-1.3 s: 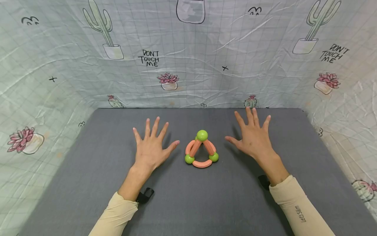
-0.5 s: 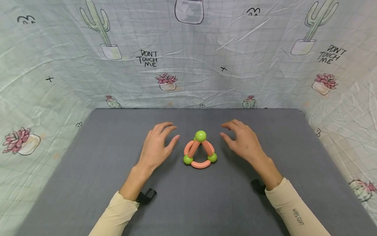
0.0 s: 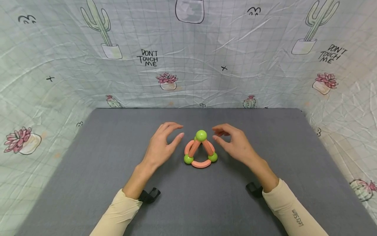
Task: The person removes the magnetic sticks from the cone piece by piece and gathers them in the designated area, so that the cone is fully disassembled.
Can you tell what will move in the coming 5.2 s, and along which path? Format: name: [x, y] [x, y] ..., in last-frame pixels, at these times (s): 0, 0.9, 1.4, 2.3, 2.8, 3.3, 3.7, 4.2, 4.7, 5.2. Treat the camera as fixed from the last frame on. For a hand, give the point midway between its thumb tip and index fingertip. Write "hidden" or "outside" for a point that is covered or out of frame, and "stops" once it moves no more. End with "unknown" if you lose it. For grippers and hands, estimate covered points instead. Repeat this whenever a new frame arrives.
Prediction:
green magnetic ball: [201, 136] [201, 136] [201, 136] [201, 135] [201, 135] [201, 134] [202, 134] [201, 134] [199, 134] [192, 132]
left hand: [182, 132] [193, 131] [197, 133] [201, 135] [202, 135] [203, 135] [204, 137] [204, 136] [200, 134] [192, 131]
right hand: [212, 135] [203, 139] [200, 139] stops

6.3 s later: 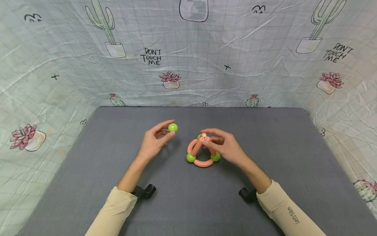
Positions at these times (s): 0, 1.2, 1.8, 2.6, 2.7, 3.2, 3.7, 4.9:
green magnetic ball: [173, 128] [155, 130] [149, 130] [148, 132] stops
left hand: [173, 127] [153, 131] [147, 131] [145, 133] [145, 133] [146, 131] [160, 132] [190, 149]

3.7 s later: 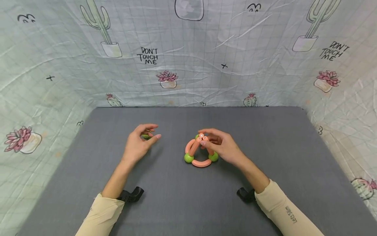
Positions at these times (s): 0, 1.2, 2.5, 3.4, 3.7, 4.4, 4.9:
straight orange magnetic stick: [194, 147] [194, 147] [194, 147] [187, 147] [189, 147] [183, 149] [176, 154]
left hand: [157, 132] [187, 149] [193, 149] [189, 147] [191, 143] [180, 146] [172, 152]

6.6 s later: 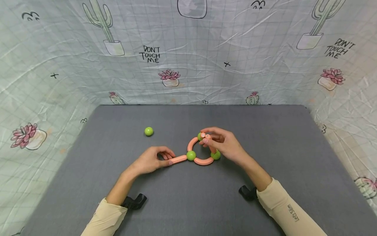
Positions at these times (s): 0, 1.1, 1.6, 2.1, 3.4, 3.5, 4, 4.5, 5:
straight orange magnetic stick: [176, 160] [165, 159] stops
straight orange magnetic stick: [203, 135] [203, 134] [203, 135] [203, 134] [205, 143] [205, 144] [205, 147] stops
left hand: [172, 161] [187, 142] [197, 136] [200, 135] [205, 145] [205, 147] [204, 152] stops
right hand: [202, 137] [202, 135] [203, 135] [204, 135] [210, 135] [211, 136] [212, 136] stops

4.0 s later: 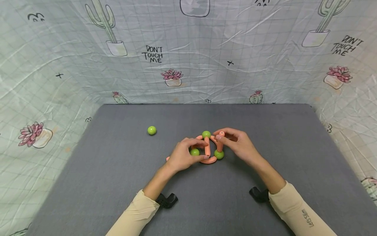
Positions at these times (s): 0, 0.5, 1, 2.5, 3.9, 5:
straight orange magnetic stick: [220, 142] [221, 143] [221, 143] [232, 146] [234, 156] [235, 156]
right hand: [214, 136] [214, 137] [216, 137] [231, 145] [236, 156] [220, 137]

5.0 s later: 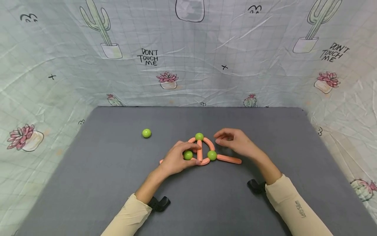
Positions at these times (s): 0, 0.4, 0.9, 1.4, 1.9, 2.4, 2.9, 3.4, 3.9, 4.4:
straight orange magnetic stick: [200, 151] [199, 150] [200, 150] [200, 150] [201, 150] [201, 150] [201, 150] [202, 149] [197, 146] [192, 144]
left hand: [199, 156] [199, 156] [200, 156] [203, 156] [206, 155] [206, 155] [206, 156] [206, 155] [200, 151] [195, 149]
right hand: [215, 140] [209, 138] [203, 136] [199, 136] [198, 137] stops

